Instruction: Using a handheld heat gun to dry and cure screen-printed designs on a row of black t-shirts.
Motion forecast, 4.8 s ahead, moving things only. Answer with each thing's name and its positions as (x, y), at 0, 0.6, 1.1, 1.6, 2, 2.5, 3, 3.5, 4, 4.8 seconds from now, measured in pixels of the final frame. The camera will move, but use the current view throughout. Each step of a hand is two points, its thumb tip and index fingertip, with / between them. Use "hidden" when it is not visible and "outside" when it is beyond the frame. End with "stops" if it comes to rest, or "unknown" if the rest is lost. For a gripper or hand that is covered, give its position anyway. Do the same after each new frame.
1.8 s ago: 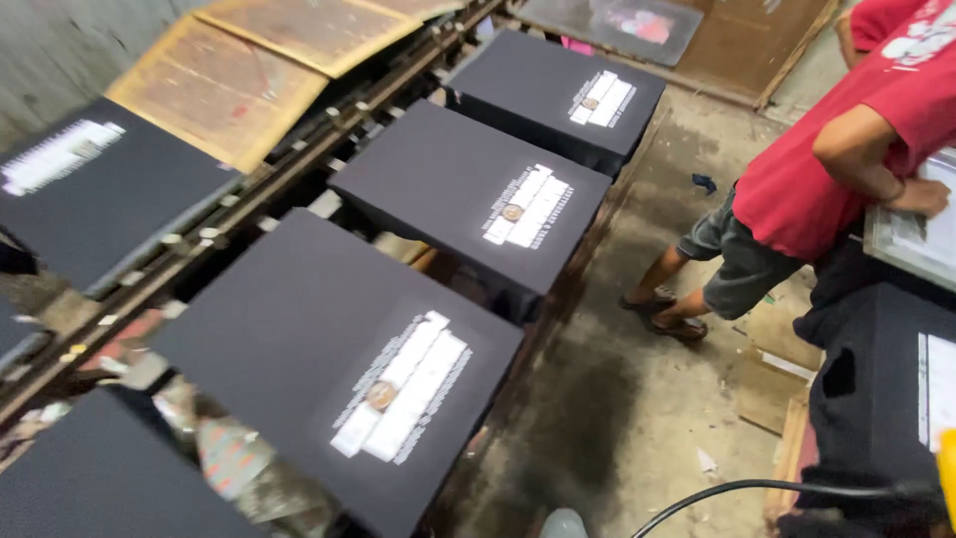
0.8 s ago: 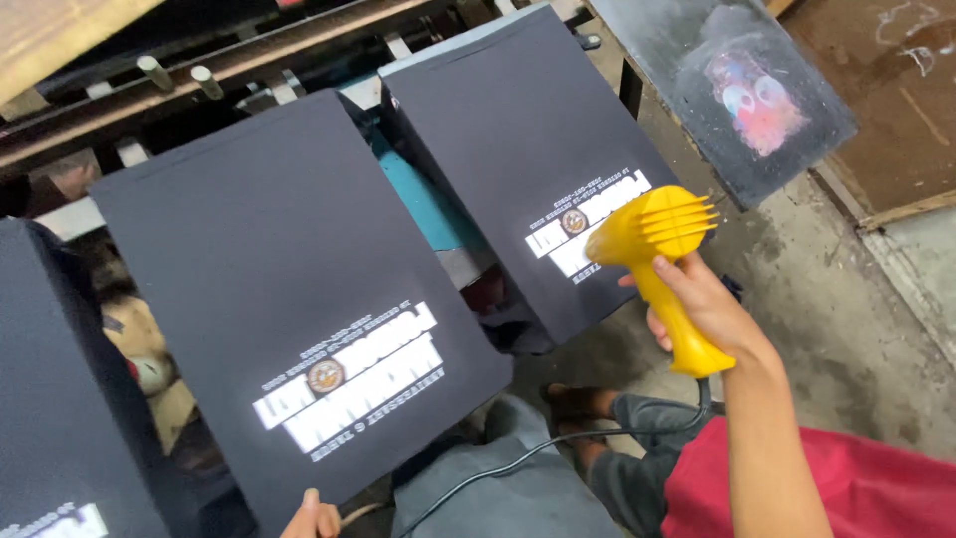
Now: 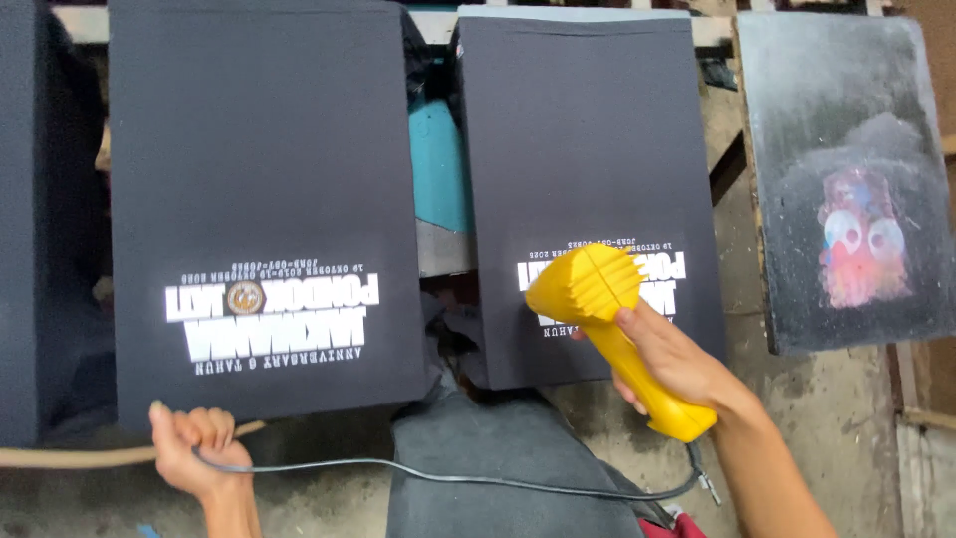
yellow heat gun: (600, 311) (603, 300) (586, 298) (602, 299) (605, 315) (594, 302) (612, 279) (624, 269) (636, 279) (608, 320)
beige and black power cord: (209, 460) (244, 417) stops
left hand: (156, 410)/(191, 446) (212, 375)/(234, 413) (220, 378)/(237, 415) stops
right hand: (614, 311)/(586, 337) (628, 289)/(589, 287) (610, 295)/(576, 300) (618, 293)/(586, 286) (625, 310)/(590, 300) (616, 301)/(581, 299) (632, 276)/(590, 273) (636, 267)/(613, 266) (652, 277)/(624, 274) (624, 321)/(592, 323)

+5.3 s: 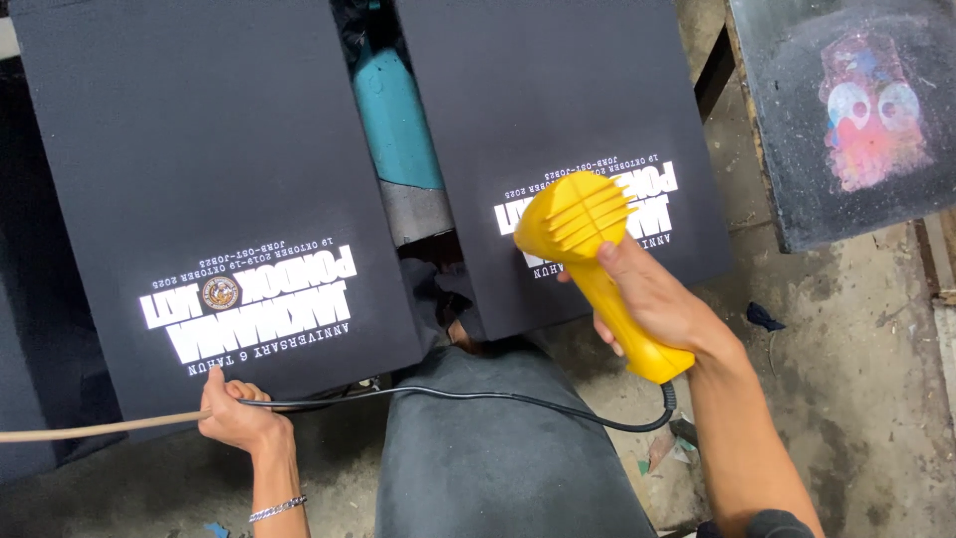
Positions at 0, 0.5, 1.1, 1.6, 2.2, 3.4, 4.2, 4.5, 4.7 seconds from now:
yellow heat gun: (586, 248) (593, 272) (618, 268) (619, 258) (637, 244) (663, 273) (720, 260) (737, 254) (701, 256)
beige and black power cord: (242, 405) (246, 407) (245, 408) (246, 407) (244, 407) (241, 407) (273, 406) (296, 429) (319, 459)
left hand: (216, 373)/(234, 405) (219, 374)/(236, 405) (215, 375)/(233, 401) (216, 376)/(235, 404) (217, 375)/(234, 404) (219, 374)/(231, 405) (250, 371)/(265, 401) (264, 396)/(283, 425) (284, 431)/(308, 455)
right hand: (597, 245)/(569, 249) (611, 269)/(581, 281) (630, 261)/(609, 273) (636, 247)/(603, 263) (651, 237)/(624, 249) (688, 266)/(647, 275) (748, 253)/(699, 265) (762, 246)/(719, 268) (723, 255)/(682, 267)

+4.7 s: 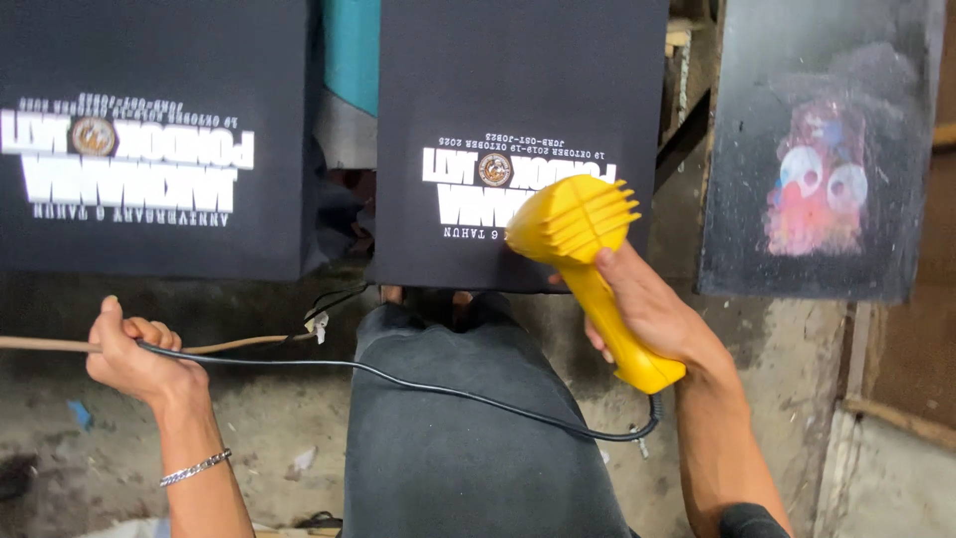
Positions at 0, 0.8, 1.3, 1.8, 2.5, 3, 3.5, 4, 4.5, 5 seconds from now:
yellow heat gun: (583, 251) (689, 257) (694, 239) (675, 209) (675, 225) (668, 203) (665, 206) (634, 223) (612, 199) (635, 197)
beige and black power cord: (143, 348) (182, 401) (193, 397) (202, 390) (208, 388) (208, 391) (202, 390) (202, 400) (196, 406) (200, 396)
left hand: (111, 307)/(131, 340) (130, 367)/(155, 399) (148, 360)/(178, 397) (164, 353)/(190, 390) (169, 353)/(197, 389) (169, 356)/(197, 390) (159, 358)/(194, 390) (159, 368)/(189, 403) (154, 372)/(188, 405) (156, 363)/(191, 395)
right hand: (597, 251)/(568, 260) (717, 246)/(672, 260) (732, 223)/(661, 270) (710, 192)/(639, 248) (707, 206)/(649, 262) (700, 192)/(648, 225) (680, 204)/(653, 221) (652, 227)/(619, 238) (630, 202)/(604, 204) (644, 201)/(621, 202)

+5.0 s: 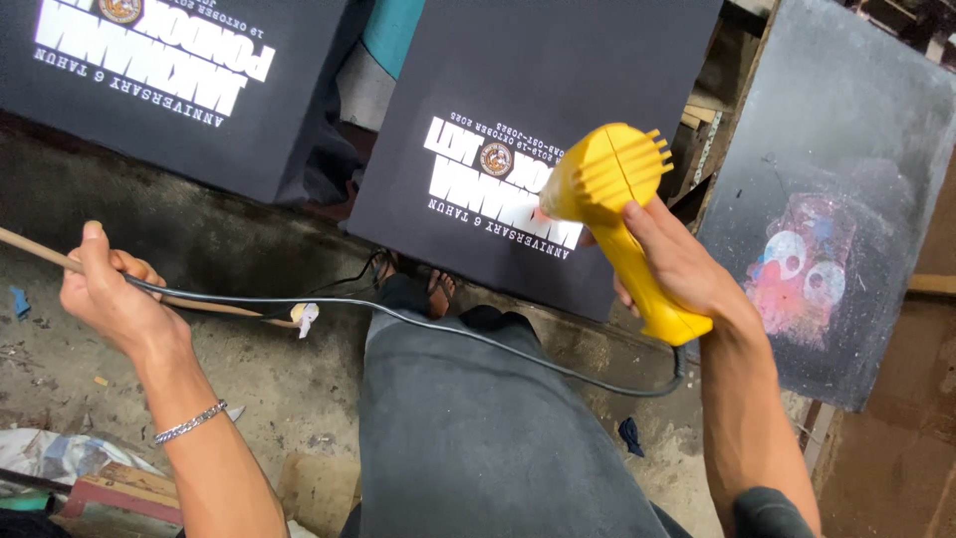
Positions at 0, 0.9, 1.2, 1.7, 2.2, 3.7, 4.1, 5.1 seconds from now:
yellow heat gun: (612, 206) (557, 172) (502, 165) (438, 102) (449, 109) (476, 110) (503, 119) (524, 87)
beige and black power cord: (126, 282) (132, 223) (136, 186) (148, 164) (159, 172) (142, 168) stops
left hand: (92, 234)/(116, 277) (109, 174)/(128, 215) (143, 140)/(146, 191) (159, 124)/(166, 175) (174, 149)/(160, 181) (156, 140)/(142, 173) (152, 136)/(138, 171) (151, 133)/(137, 164)
right hand: (618, 207)/(600, 212) (558, 172)/(545, 169) (507, 161)/(496, 187) (433, 80)/(443, 93) (446, 72)/(452, 104) (484, 76)/(477, 108) (509, 86)/(492, 123) (534, 61)/(523, 88)

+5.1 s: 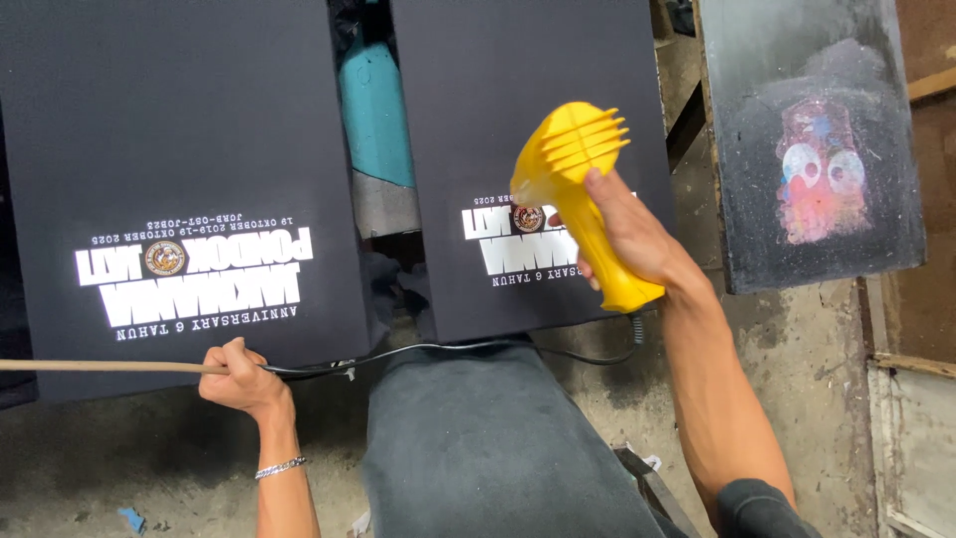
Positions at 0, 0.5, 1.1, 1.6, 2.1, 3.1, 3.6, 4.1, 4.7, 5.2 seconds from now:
yellow heat gun: (575, 179) (558, 180) (690, 171) (715, 166) (585, 171) (617, 203) (646, 207) (666, 216) (691, 197) (708, 208)
beige and black power cord: (246, 369) (246, 369) (244, 371) (248, 369) (271, 368) (304, 357) stops
left hand: (237, 341)/(243, 374) (237, 341)/(243, 373) (239, 341)/(248, 371) (241, 340)/(249, 367) (268, 332)/(269, 363) (278, 326)/(305, 356) (286, 330)/(300, 360) (289, 330)/(301, 360) (284, 333)/(296, 360) (288, 336)/(304, 361)
right hand: (591, 167)/(562, 171) (571, 168)/(549, 162) (716, 156)/(664, 186) (751, 152)/(686, 173) (608, 155)/(569, 160) (635, 191)/(597, 187) (663, 198)/(629, 181) (689, 207)/(651, 193) (710, 191)/(678, 174) (730, 201)/(692, 216)

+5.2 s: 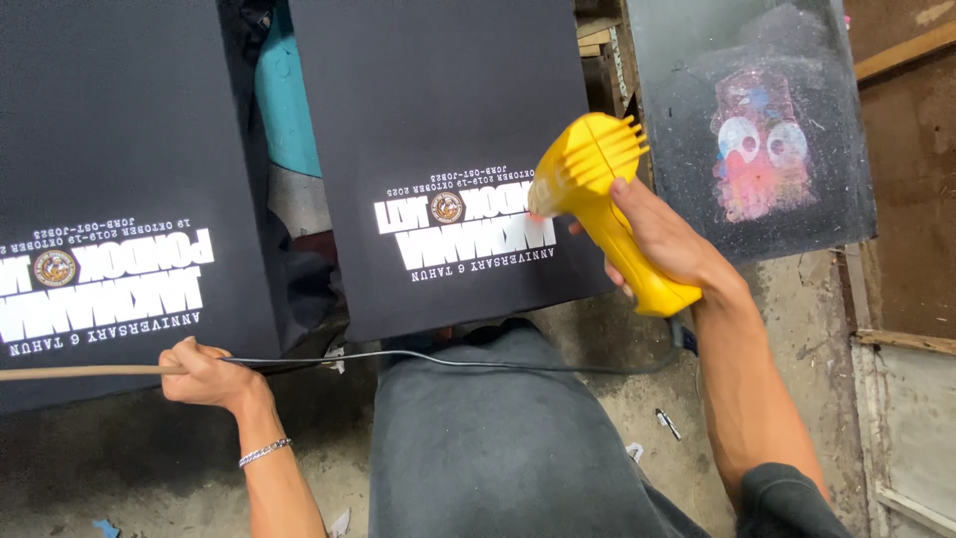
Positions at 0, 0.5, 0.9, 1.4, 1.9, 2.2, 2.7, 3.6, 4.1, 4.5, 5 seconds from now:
yellow heat gun: (596, 190) (602, 161) (617, 157) (616, 153) (493, 215) (299, 299) outside outside outside outside outside
beige and black power cord: (214, 365) (211, 365) (209, 362) (207, 365) (118, 457) outside outside outside outside outside outside
left hand: (190, 345)/(207, 370) (189, 344)/(204, 373) (190, 344)/(202, 370) (190, 341)/(201, 367) (113, 411)/(133, 441) outside outside outside outside outside outside
right hand: (610, 181)/(587, 199) (613, 150)/(588, 171) (628, 149)/(597, 163) (633, 140)/(592, 197) (512, 217)/(482, 217) (291, 309)/(302, 329) outside outside outside outside outside

